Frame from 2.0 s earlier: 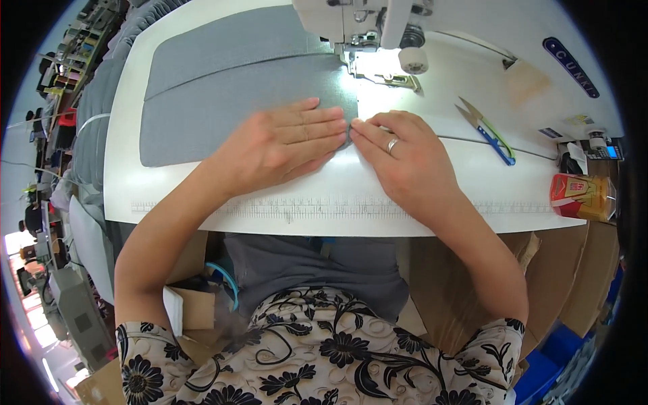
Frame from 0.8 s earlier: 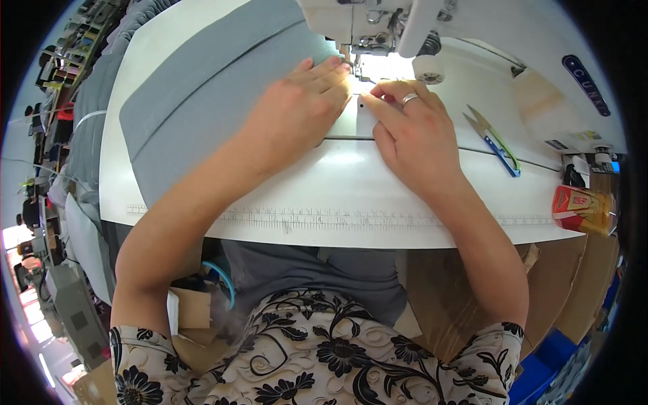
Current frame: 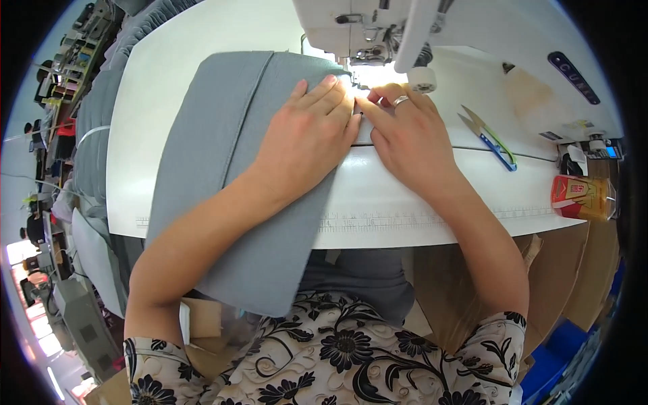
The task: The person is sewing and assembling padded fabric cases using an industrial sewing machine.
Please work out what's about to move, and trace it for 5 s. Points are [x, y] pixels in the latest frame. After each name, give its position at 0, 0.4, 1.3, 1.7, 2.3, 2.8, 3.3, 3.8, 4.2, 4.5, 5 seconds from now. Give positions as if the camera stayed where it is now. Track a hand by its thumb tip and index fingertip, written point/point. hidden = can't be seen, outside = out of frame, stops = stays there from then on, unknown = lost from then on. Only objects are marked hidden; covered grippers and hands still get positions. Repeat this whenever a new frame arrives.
gray padded fabric case: [243, 167] [257, 183] [268, 196] [259, 193] [261, 176] [260, 185] [259, 179] [265, 186] [282, 191] [282, 207] [268, 220]
left hand: [351, 117]/[351, 100] [342, 127]/[346, 108] [320, 131]/[322, 103] [332, 137]/[330, 107] [316, 309]/[313, 312] [321, 288]/[336, 301] [319, 283]/[328, 301] [178, 236]/[194, 224] [199, 261]/[192, 247] [338, 305]/[351, 292] [267, 302]/[273, 299]
right hand: [381, 124]/[364, 104] [377, 126]/[364, 115] [372, 217]/[360, 199] [362, 193]/[352, 177] [329, 273]/[319, 261] [337, 270]/[331, 262] [322, 259]/[319, 246] [346, 258]/[341, 247] [356, 266]/[363, 272] [346, 264]/[353, 278] [346, 276]/[347, 270]

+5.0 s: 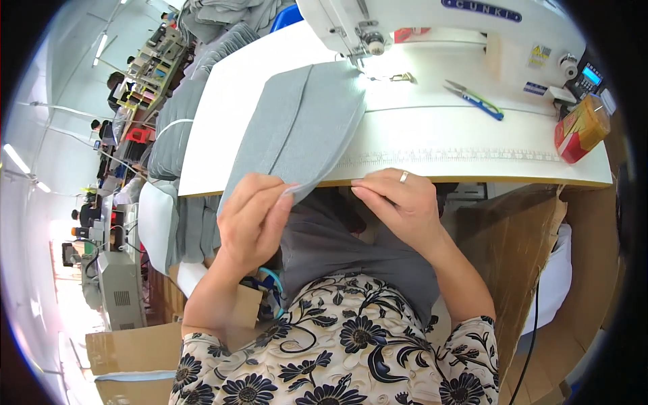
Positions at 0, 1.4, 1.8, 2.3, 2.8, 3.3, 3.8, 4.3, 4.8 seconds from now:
gray padded fabric case: [296, 127] [311, 151] [315, 149] [317, 139] [317, 132] [318, 131] [321, 122] [321, 124] [315, 122]
left hand: [290, 198]/[294, 189] [360, 130]/[364, 118] [363, 129]/[367, 120] [366, 125]/[368, 112] [361, 111]/[363, 99] [347, 214]/[357, 188] [355, 171]/[360, 152] [360, 136]/[363, 122] [366, 136]/[370, 117]
right hand: [357, 195]/[356, 187] [381, 199]/[380, 189] [383, 166]/[380, 152] [390, 157]/[390, 147] [392, 147]/[388, 137] [384, 210]/[379, 192] [383, 205]/[382, 195] [388, 214]/[382, 201] [395, 208]/[387, 196]

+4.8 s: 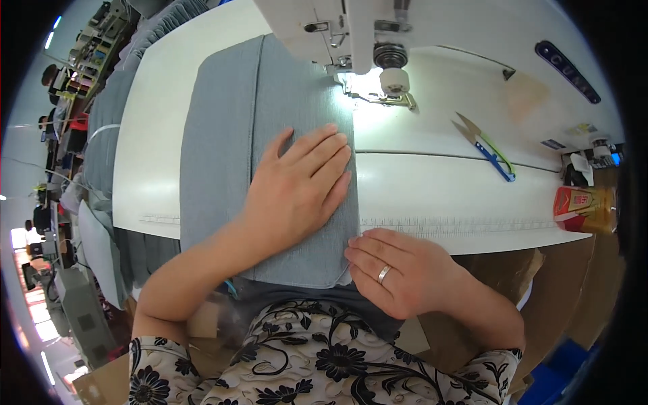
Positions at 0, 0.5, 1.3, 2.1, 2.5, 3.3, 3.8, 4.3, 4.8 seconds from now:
gray padded fabric case: [268, 157] [265, 119] [259, 96] [257, 100] [273, 97] [263, 91] [263, 70] [246, 106] [248, 159]
left hand: [339, 177]/[347, 152] [338, 176]/[348, 149] [320, 172]/[335, 153] [316, 165]/[332, 151] [312, 169]/[333, 154] [306, 177]/[329, 165] [309, 132]/[334, 116] [317, 119]/[334, 103] [349, 120]/[332, 121]
right hand: [369, 277]/[362, 266] [366, 218]/[360, 205] [363, 162]/[359, 154] [363, 160]/[353, 150] [379, 154]/[369, 146] [372, 189]/[357, 161] [370, 141]/[359, 123] [383, 124]/[372, 113] [380, 120]/[371, 116]

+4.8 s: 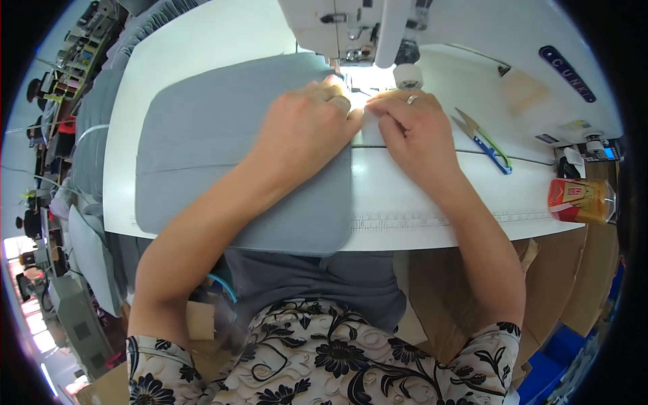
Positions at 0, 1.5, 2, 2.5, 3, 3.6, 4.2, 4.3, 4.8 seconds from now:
gray padded fabric case: [246, 157] [217, 164] [226, 178] [226, 193] [181, 195] [209, 217] [245, 172] [246, 168] [245, 160]
left hand: [349, 116]/[331, 117] [196, 243]/[214, 242] [202, 252]/[209, 233] [187, 266]/[189, 253] [96, 160]/[84, 142] [281, 215]/[291, 187] [327, 163]/[333, 133] [334, 153]/[336, 124] [335, 113]/[331, 92]
right hand: [381, 117]/[372, 112] [269, 204]/[242, 172] [264, 250]/[236, 215] [252, 90]/[256, 69] [305, 180]/[302, 171] [329, 211]/[306, 192] [370, 150]/[353, 133] [371, 146]/[356, 129] [372, 131]/[361, 117]

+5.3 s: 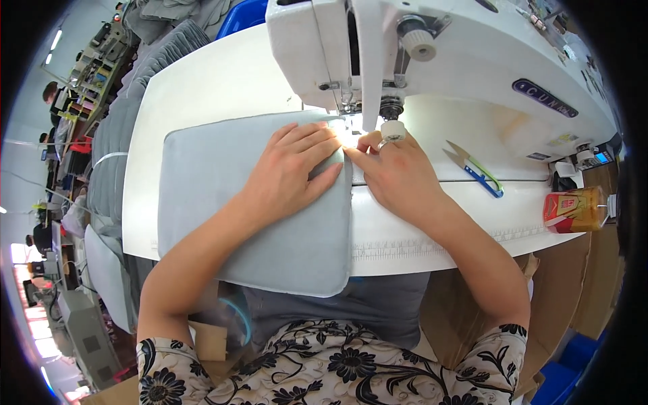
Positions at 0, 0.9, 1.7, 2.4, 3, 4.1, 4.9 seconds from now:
gray padded fabric case: [255, 200] [258, 196] [265, 179] [263, 169] [261, 149] [237, 195] [173, 148]
left hand: [334, 167]/[334, 145] [328, 182]/[333, 165] [339, 166]/[338, 146] [335, 189]/[340, 163] [333, 173]/[336, 154] [279, 278]/[272, 225] [110, 96]/[100, 79]
right hand: [368, 167]/[356, 154] [365, 168]/[359, 160] [372, 164]/[366, 153] [374, 167]/[361, 156] [368, 183]/[362, 175] [372, 164]/[352, 160] [382, 160]/[358, 150]

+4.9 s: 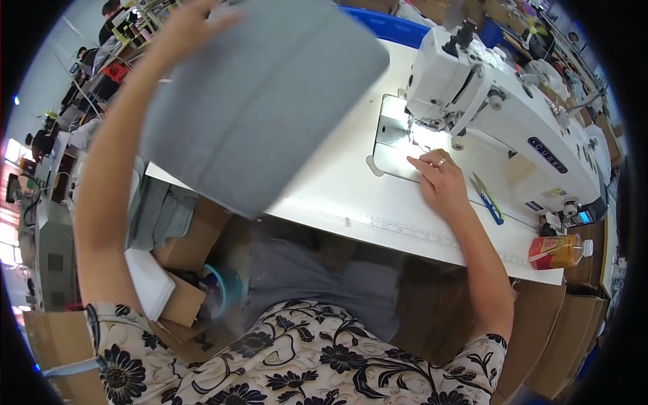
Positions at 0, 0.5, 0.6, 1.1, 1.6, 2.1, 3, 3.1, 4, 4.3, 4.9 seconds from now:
gray padded fabric case: [258, 96] [289, 176] [286, 177] [285, 175] [283, 178] [279, 184] [261, 189] [263, 187] hidden hidden hidden
left hand: [231, 22]/[222, 3] [278, 213]/[281, 178] [246, 218]/[242, 188] [195, 225]/[222, 220] [238, 236]/[236, 219] [216, 238]/[213, 217] [173, 209]/[180, 202] [169, 206]/[176, 201] [252, 190]/[268, 185] [153, 200]/[152, 196] [139, 203]/[136, 200]
right hand: [420, 174]/[407, 160] [305, 232]/[296, 191] [304, 235]/[294, 194] [366, 217]/[370, 220] [350, 254]/[348, 266] [370, 135]/[374, 119] [365, 160]/[354, 142] [369, 157]/[359, 134] [376, 174]/[368, 165] [394, 165]/[385, 157] [397, 165]/[387, 157]

